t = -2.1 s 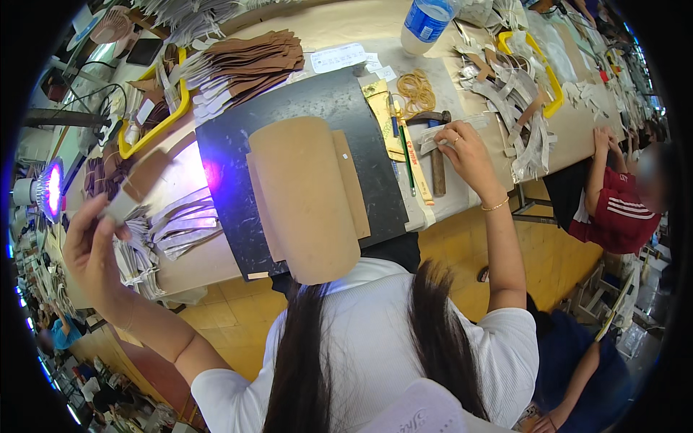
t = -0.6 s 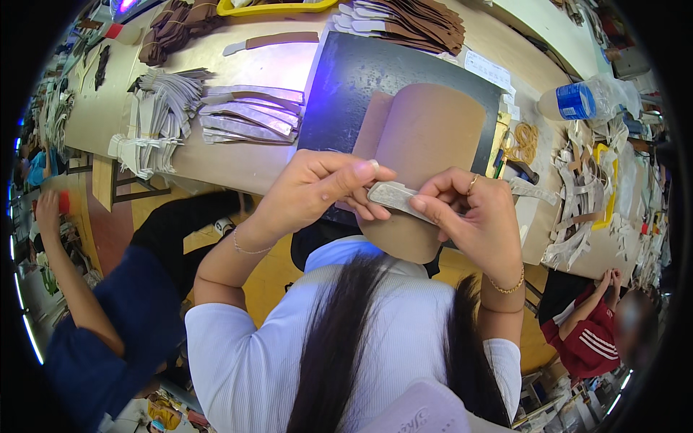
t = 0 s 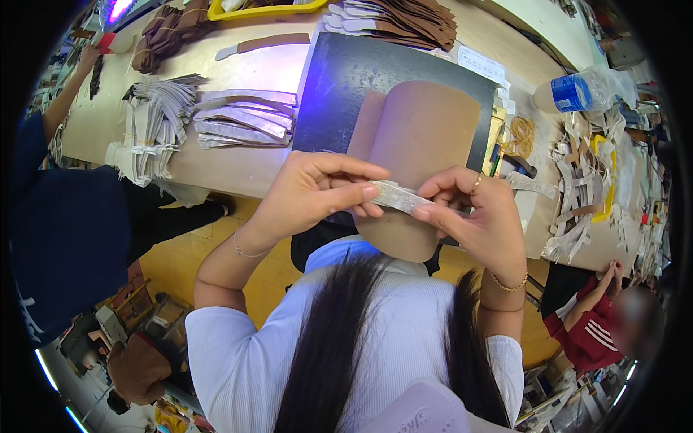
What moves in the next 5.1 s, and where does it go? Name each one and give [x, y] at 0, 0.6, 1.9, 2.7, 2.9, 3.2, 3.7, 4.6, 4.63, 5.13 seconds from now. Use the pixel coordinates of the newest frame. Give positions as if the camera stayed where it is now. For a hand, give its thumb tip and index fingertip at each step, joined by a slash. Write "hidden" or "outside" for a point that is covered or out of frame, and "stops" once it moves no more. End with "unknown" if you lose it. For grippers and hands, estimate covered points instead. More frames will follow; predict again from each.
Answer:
brown leather strap with white tab: hidden [424, 201] [410, 205] [394, 199] [391, 201] [387, 203] [387, 203] [395, 201] [393, 201] [418, 198]
white backing strip: [417, 204] [423, 210] [409, 218] [391, 210] [385, 211] [381, 213] [380, 212] [389, 211] [388, 212] [417, 206]
left hand: [369, 189]/[381, 172] [364, 179]/[370, 155] [338, 172]/[336, 139] [341, 171]/[338, 139] [342, 171]/[336, 138] [339, 168]/[331, 134] [340, 169]/[334, 135] [345, 179]/[332, 144] [345, 179]/[332, 144] [346, 186]/[330, 135]
right hand: [420, 205]/[426, 197] [433, 209]/[444, 194] [455, 224]/[468, 214] [444, 211]/[459, 205] [446, 212]/[457, 202] [447, 210]/[453, 201] [439, 208]/[432, 209] [406, 273]/[425, 207] [412, 267]/[433, 201] [477, 245]/[474, 185]

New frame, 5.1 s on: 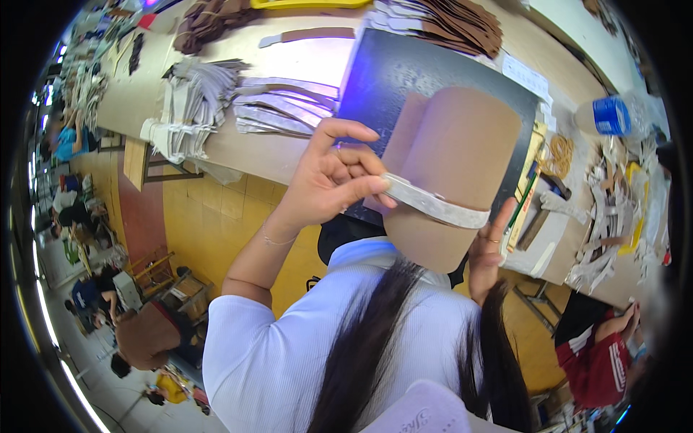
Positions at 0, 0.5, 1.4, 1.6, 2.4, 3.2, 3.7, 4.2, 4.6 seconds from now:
brown leather strap with white tab: [452, 206] [450, 199] [286, 101] [285, 100] [285, 100] hidden hidden hidden hidden
white backing strip: [449, 213] [446, 209] [286, 97] [285, 97] [285, 97] hidden hidden hidden hidden
brown leather strap with white tab: [309, 34] [309, 34] [309, 34] [309, 34] [307, 20] [456, 217] [459, 215] hidden hidden
white backing strip: hidden hidden hidden hidden [562, 208] [618, 225] [455, 231] [447, 221] [446, 222]
left hand: [381, 185]/[370, 132] [366, 178]/[358, 121] [233, 83]/[236, 80] [227, 65]/[228, 65] [261, 36]/[257, 35] [404, 179]/[410, 163] [387, 166]/[414, 186] [404, 208]/[419, 186] [405, 208]/[420, 189]
right hand: [503, 262]/[509, 200] [536, 209]/[512, 181] [529, 199]/[508, 185] [549, 203]/[534, 188] [556, 216]/[565, 207] [609, 235]/[613, 231] [467, 230]/[471, 230] [458, 220]/[463, 224] [458, 221]/[464, 226]

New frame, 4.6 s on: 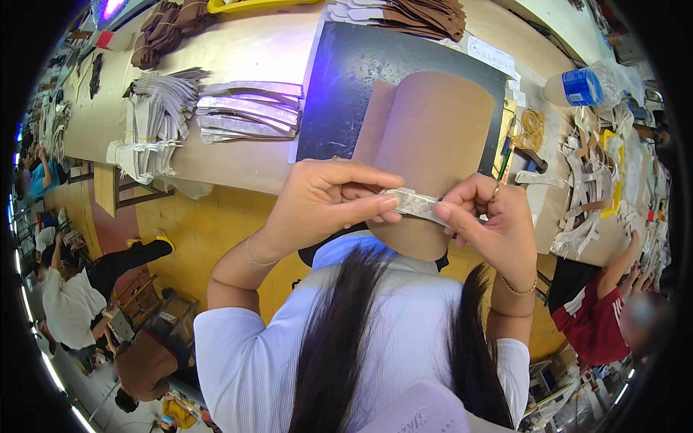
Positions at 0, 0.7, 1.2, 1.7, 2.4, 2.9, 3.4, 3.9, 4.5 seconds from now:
brown leather strap with white tab: hidden [437, 203] [432, 200] hidden hidden [431, 179] [424, 210] [423, 193] [421, 189]
white backing strip: [429, 209] [436, 212] [434, 210] [421, 203] [419, 197] [434, 194] [430, 199] [423, 202] [419, 199]
left hand: [385, 201]/[397, 179] [373, 188]/[374, 155] [373, 185]/[372, 149] [370, 182]/[369, 148] [369, 178]/[366, 144] [356, 169]/[353, 139] [353, 169]/[351, 135] [349, 169]/[348, 131] [349, 166]/[345, 128]
right hand: [440, 206]/[447, 210] [448, 215]/[456, 213] [445, 212]/[457, 213] [441, 207]/[453, 208] [439, 203]/[451, 191] [459, 194]/[464, 186] [457, 203]/[469, 195] [454, 205]/[468, 197] [450, 206]/[462, 199]

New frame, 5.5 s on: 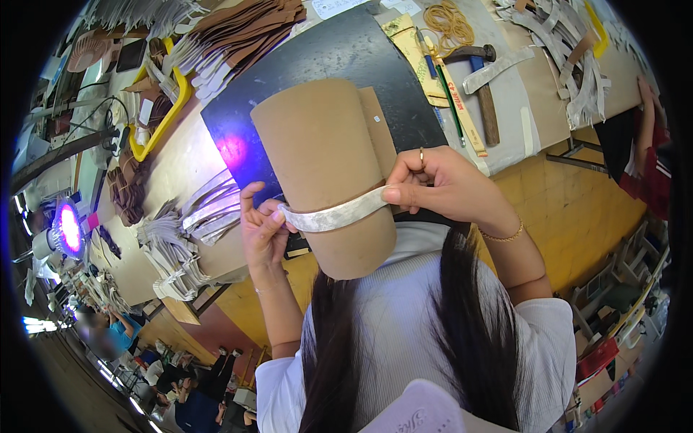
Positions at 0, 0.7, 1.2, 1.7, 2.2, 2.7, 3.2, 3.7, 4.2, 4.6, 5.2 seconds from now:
brown leather strap with white tab: [353, 200] [352, 200] [351, 207] [384, 161] [347, 188] [366, 188] [377, 176] [332, 188] [251, 232] [180, 229] [213, 192]
white backing strip: [353, 211] [352, 212] [347, 196] [382, 157] [343, 184] [364, 183] [377, 185] [328, 181] [248, 228] [175, 226] [209, 190]
left hand: [280, 210]/[260, 180] [285, 207]/[268, 180] [299, 214]/[284, 189] [306, 195]/[293, 174] [316, 169]/[301, 149] [308, 199]/[292, 174] [292, 212]/[283, 192] [253, 214]/[248, 200] [191, 263]/[180, 249] [153, 269]/[144, 252] [174, 222]/[171, 220]
right hand: [386, 196]/[392, 197] [373, 193]/[392, 186] [372, 251]/[357, 190] [372, 263]/[344, 223] [406, 209]/[384, 182] [420, 189]/[410, 150] [518, 134]/[460, 93] [411, 151]/[383, 115] [323, 226]/[309, 199] [331, 207]/[309, 195] [328, 208]/[306, 197]

